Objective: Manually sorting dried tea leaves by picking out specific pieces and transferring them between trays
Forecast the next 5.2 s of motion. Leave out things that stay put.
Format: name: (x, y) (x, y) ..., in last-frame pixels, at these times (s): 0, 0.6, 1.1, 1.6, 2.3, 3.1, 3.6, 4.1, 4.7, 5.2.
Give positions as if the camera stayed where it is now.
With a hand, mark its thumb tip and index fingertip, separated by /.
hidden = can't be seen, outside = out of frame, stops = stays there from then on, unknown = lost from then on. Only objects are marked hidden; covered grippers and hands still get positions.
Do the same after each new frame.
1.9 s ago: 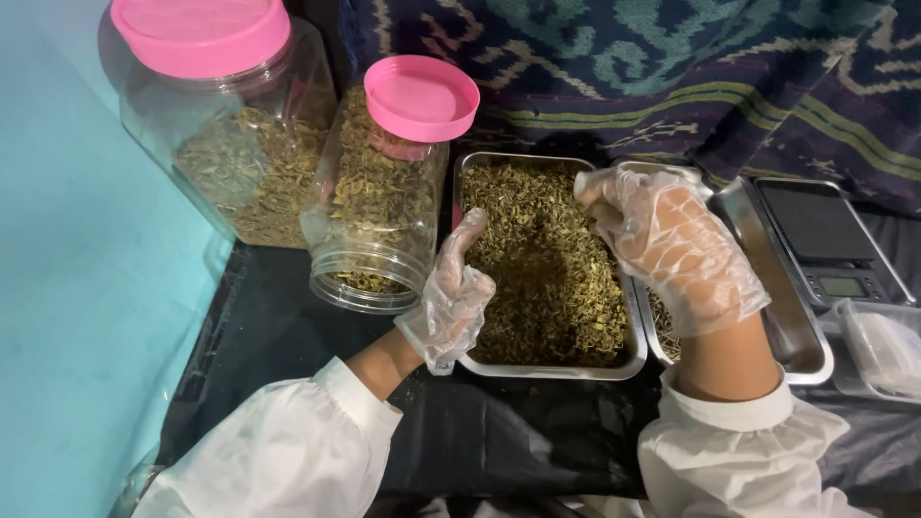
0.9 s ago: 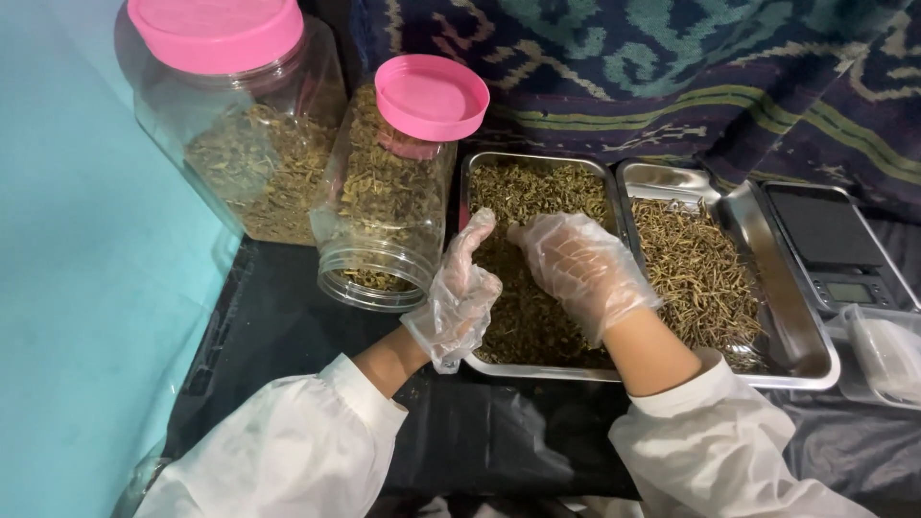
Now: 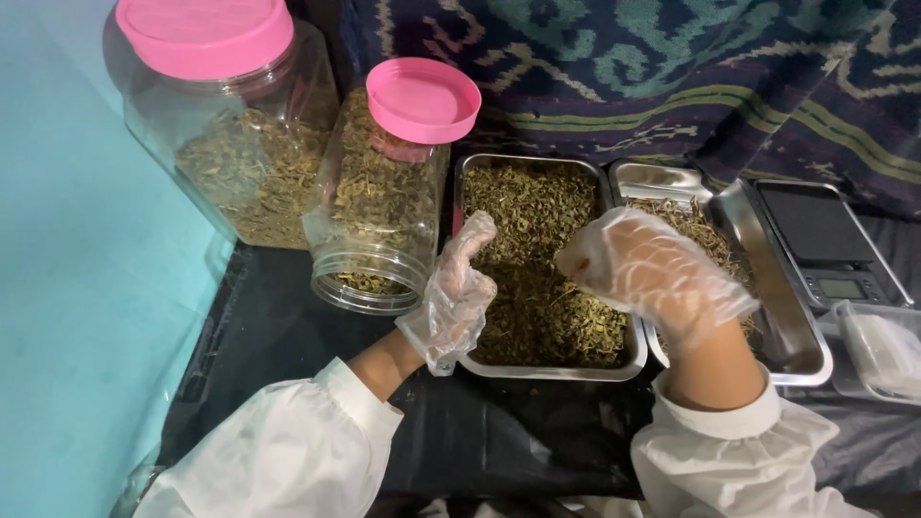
right hand: (577, 260)/(563, 259) (559, 266)/(560, 261) (613, 232)/(583, 232) (646, 222)/(608, 235) (548, 259)/(549, 259) (594, 242)/(579, 234) (604, 216)/(592, 214) (736, 246)/(749, 210) (562, 264)/(533, 271) (556, 216)/(550, 172)

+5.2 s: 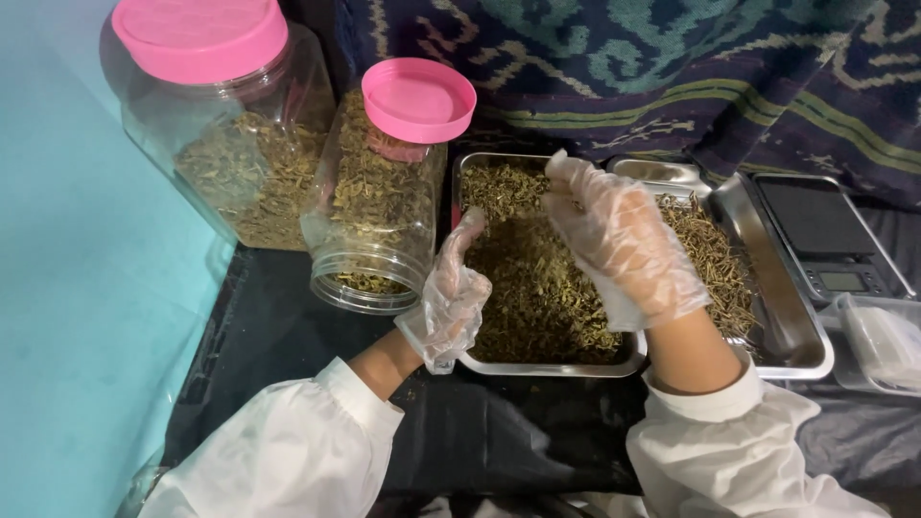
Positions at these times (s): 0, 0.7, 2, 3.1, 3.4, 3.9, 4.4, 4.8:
right hand: (554, 212)/(548, 168) (537, 252)/(537, 219) (570, 254)/(559, 238) (590, 271)/(578, 270) (633, 251)/(617, 254) (637, 229)/(629, 237) (667, 220)/(646, 206) (558, 260)/(553, 259)

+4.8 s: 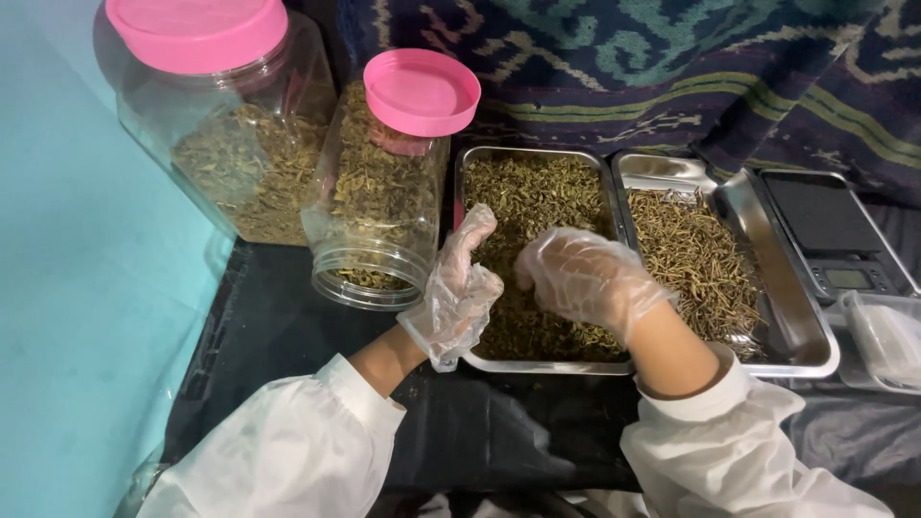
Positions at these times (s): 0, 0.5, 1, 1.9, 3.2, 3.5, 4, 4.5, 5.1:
right hand: (562, 257)/(557, 257) (562, 251)/(557, 251) (576, 250)/(565, 246) (695, 218)/(699, 213) (586, 214)/(588, 204) (558, 226)/(555, 211) (578, 219)/(556, 216) (660, 202)/(663, 205) (556, 233)/(542, 229)

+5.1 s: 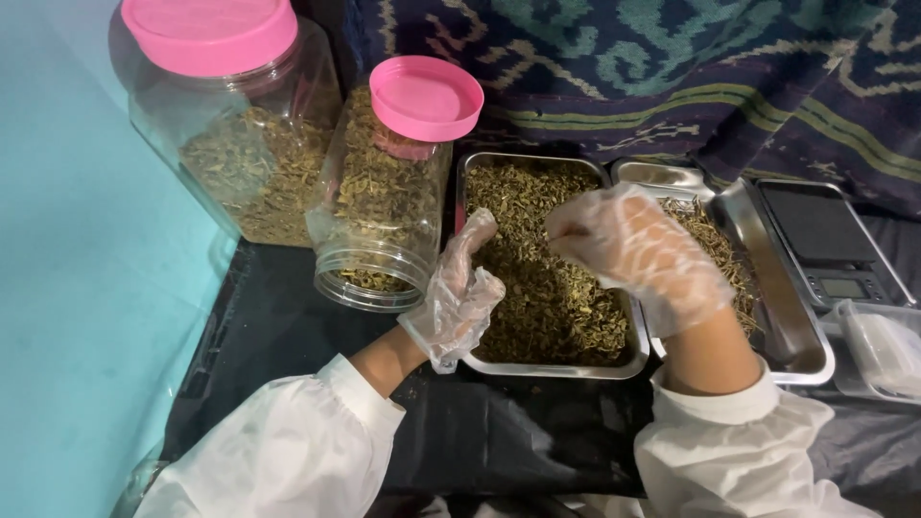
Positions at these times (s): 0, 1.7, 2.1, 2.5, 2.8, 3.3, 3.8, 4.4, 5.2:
left hand: (496, 284)/(488, 228) (502, 287)/(493, 229) (504, 292)/(492, 228) (505, 293)/(495, 232) (505, 288)/(495, 232) (499, 284)/(497, 232) (509, 297)/(500, 237) (509, 298)/(501, 239) (501, 287)/(497, 233)
right hand: (558, 238)/(544, 234) (702, 228)/(646, 204) (566, 258)/(571, 249) (563, 267)/(568, 252) (589, 219)/(584, 236) (694, 207)/(718, 240) (580, 244)/(577, 243) (579, 226)/(581, 231) (696, 206)/(703, 217)

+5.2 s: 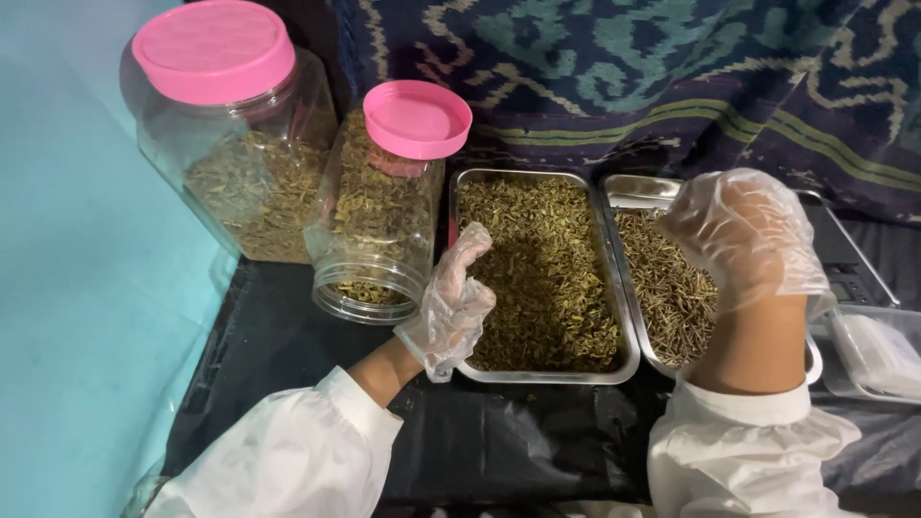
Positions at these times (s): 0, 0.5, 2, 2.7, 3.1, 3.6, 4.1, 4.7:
right hand: (675, 214)/(682, 224) (547, 303)/(513, 280) (543, 266)/(543, 245) (535, 277)/(537, 267) (568, 248)/(547, 247) (592, 236)/(576, 241) (723, 239)/(730, 246) (544, 270)/(535, 275)

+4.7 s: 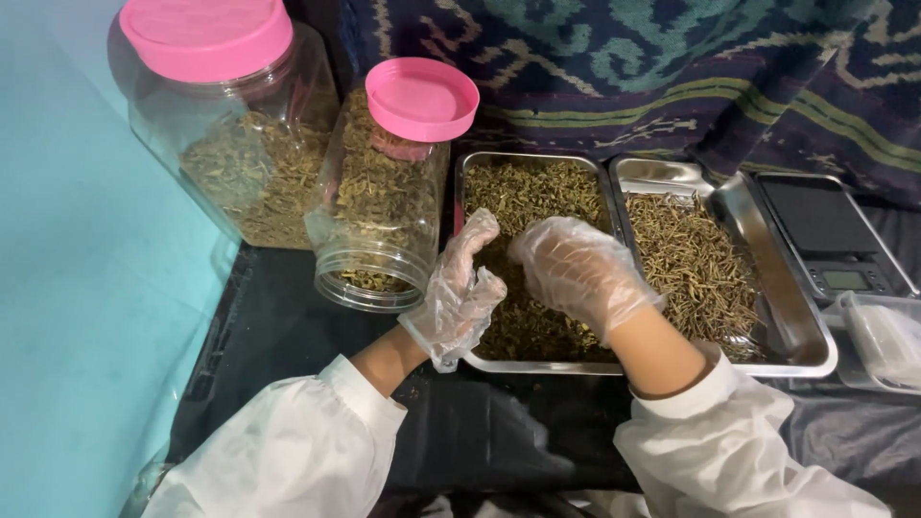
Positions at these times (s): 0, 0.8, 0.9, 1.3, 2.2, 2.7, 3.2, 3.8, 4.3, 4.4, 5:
right hand: (550, 257)/(540, 262) (551, 244)/(556, 243) (553, 239)/(563, 238) (575, 233)/(577, 212) (566, 243)/(550, 247) (566, 247)/(564, 246) (630, 226)/(609, 231) (698, 197)/(699, 185) (555, 324)/(531, 224) (553, 314)/(533, 228) (543, 221)/(557, 162)

